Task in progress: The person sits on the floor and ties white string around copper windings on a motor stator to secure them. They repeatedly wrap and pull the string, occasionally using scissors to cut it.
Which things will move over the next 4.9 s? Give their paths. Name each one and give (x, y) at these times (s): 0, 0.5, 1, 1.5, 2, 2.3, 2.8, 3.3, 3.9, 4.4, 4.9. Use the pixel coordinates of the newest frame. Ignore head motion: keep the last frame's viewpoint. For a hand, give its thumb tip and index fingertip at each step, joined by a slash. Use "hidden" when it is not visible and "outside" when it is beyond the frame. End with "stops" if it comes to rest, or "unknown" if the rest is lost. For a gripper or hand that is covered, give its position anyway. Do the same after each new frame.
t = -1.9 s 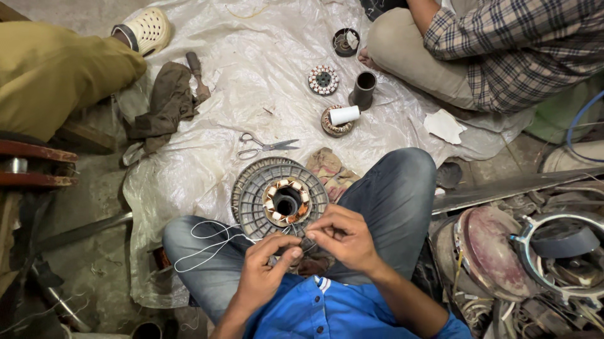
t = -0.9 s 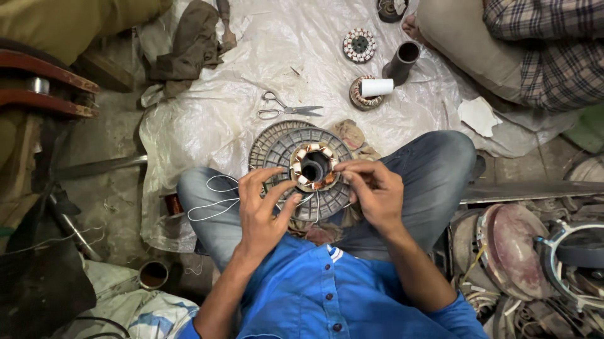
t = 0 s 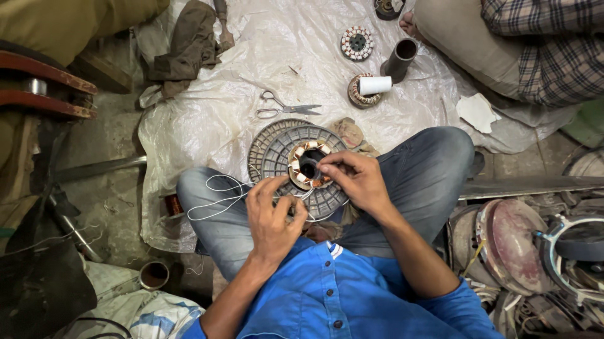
white string: (242, 196) (241, 195) (240, 194) (255, 199) (271, 205) (303, 199) (307, 200) (298, 199) (316, 184) (324, 186) (327, 188)
left hand: (298, 202)/(293, 200) (310, 204)/(321, 193) (313, 210)/(314, 200) (319, 224)/(326, 205) (331, 246)/(342, 242) (314, 250)/(329, 247) (303, 247)/(315, 251) (271, 232)/(283, 233) (266, 218)/(287, 207) (308, 236)/(319, 227) (310, 237)/(320, 229)
right hand: (324, 168)/(323, 160) (323, 175)/(322, 164) (328, 178)/(330, 161) (331, 251)/(323, 243) (340, 213)/(328, 201) (344, 228)/(331, 216) (323, 238)/(312, 224) (311, 236)/(301, 217) (485, 168)/(486, 166) (335, 199)/(348, 191) (346, 196)/(352, 175)

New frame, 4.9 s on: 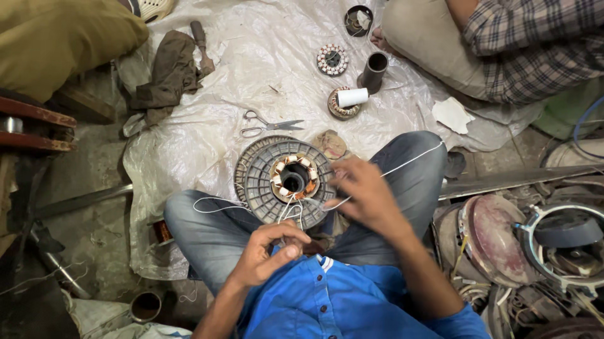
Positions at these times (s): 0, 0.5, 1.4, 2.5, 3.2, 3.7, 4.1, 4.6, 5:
white string: (311, 200) (332, 188) (316, 191) (333, 187) (345, 178) (349, 174) (368, 166) (376, 154) (369, 159)
left hand: (297, 250)/(307, 242) (284, 247)/(295, 236) (293, 252)/(303, 241) (287, 249)/(297, 239) (280, 247)/(290, 237) (280, 237)/(286, 231) (286, 216)/(297, 208) (287, 192)/(292, 179) (295, 204)/(294, 191)
right hand: (331, 206)/(335, 185) (440, 127)/(458, 126) (323, 201)/(325, 180) (347, 175)/(353, 169) (389, 148)/(408, 132) (389, 150)/(392, 154) (308, 220)/(307, 206) (305, 203)/(308, 198) (308, 202)/(312, 199)

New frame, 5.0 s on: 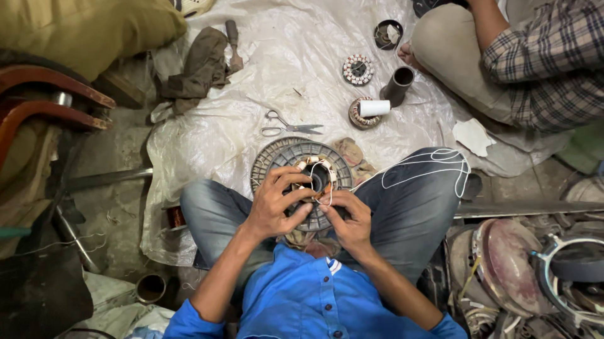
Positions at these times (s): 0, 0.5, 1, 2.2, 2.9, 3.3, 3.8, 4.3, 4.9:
white string: (387, 170) (385, 170) (382, 171) (377, 172) (381, 174) (380, 173) (378, 172) (391, 167) (399, 183)
right hand: (322, 207)/(327, 204) (320, 210)/(325, 207) (320, 216)/(324, 212) (313, 229)/(315, 225) (310, 184)/(309, 177) (308, 174)/(309, 165) (310, 171)/(312, 165) (328, 183)/(338, 165) (488, 140)/(490, 150)

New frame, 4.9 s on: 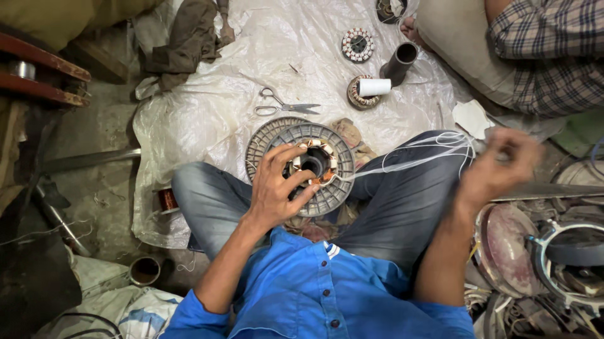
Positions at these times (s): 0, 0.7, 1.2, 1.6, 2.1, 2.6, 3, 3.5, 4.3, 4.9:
white string: (401, 166) (397, 174) (398, 169) (393, 175) (389, 172) (399, 188) (382, 187) (358, 171) (345, 188) (318, 165)
left hand: (315, 188)/(310, 177) (314, 190)/(313, 175) (310, 191)/(311, 179) (308, 193)/(307, 186) (304, 190)/(306, 183) (321, 226)/(321, 219) (324, 230)/(321, 206) (238, 202)/(242, 200) (253, 222)/(244, 200) (198, 194)/(172, 180)
right hand: (498, 121)/(498, 132) (319, 210)/(320, 201) (313, 210)/(315, 204) (313, 213)/(310, 210) (313, 215)/(315, 208) (335, 237)/(339, 229) (381, 188)/(387, 185) (412, 159)/(417, 155) (347, 203)/(347, 197) (363, 186)/(364, 181)

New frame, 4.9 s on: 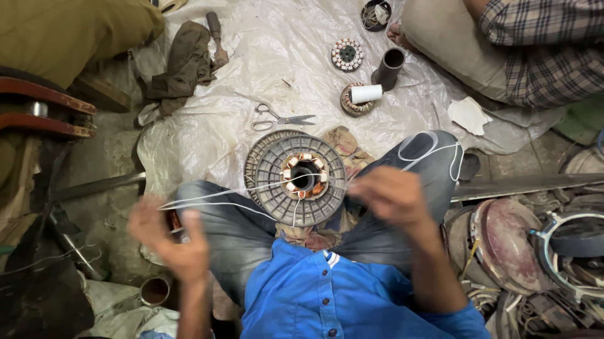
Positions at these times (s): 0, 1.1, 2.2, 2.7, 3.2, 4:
white string: (307, 176) (278, 190) (294, 222) (268, 185) (257, 206) (235, 205)
left hand: (194, 213)/(168, 202) (99, 219)/(107, 217) (270, 236)/(275, 234) (280, 223)/(267, 201) (281, 237)/(279, 230) (306, 218)/(299, 201)
right hand: (353, 193)/(353, 188) (368, 178)/(373, 173) (331, 218)/(335, 209) (320, 224)/(320, 215) (334, 204)/(333, 195) (331, 210)/(325, 199)

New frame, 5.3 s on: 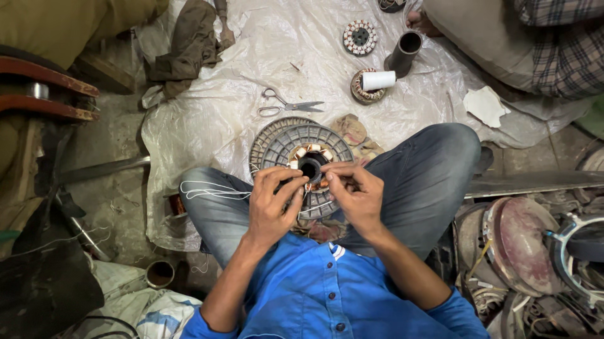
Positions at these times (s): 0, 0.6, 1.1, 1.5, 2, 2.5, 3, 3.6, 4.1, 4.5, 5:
white string: (231, 193) (231, 191) (239, 191) (257, 190) (310, 187) (304, 190) (335, 181) (376, 171) (393, 164) (404, 161) (407, 151)
left hand: (301, 190)/(304, 177) (303, 197)/(308, 187) (299, 204)/(306, 190) (324, 252)/(333, 239) (288, 216)/(308, 212) (296, 221)/(308, 220) (297, 218)/(305, 218) (294, 216)/(303, 218) (290, 219)/(299, 219) (293, 220)/(302, 221) (285, 225)/(295, 221)
right hand: (331, 175)/(330, 174) (318, 177)/(319, 170) (326, 194)/(329, 176) (320, 243)/(306, 230) (469, 143)/(460, 147) (336, 189)/(341, 171) (405, 144)/(426, 127) (462, 125)/(477, 121) (511, 125)/(516, 126) (349, 194)/(354, 181) (345, 194)/(352, 175)

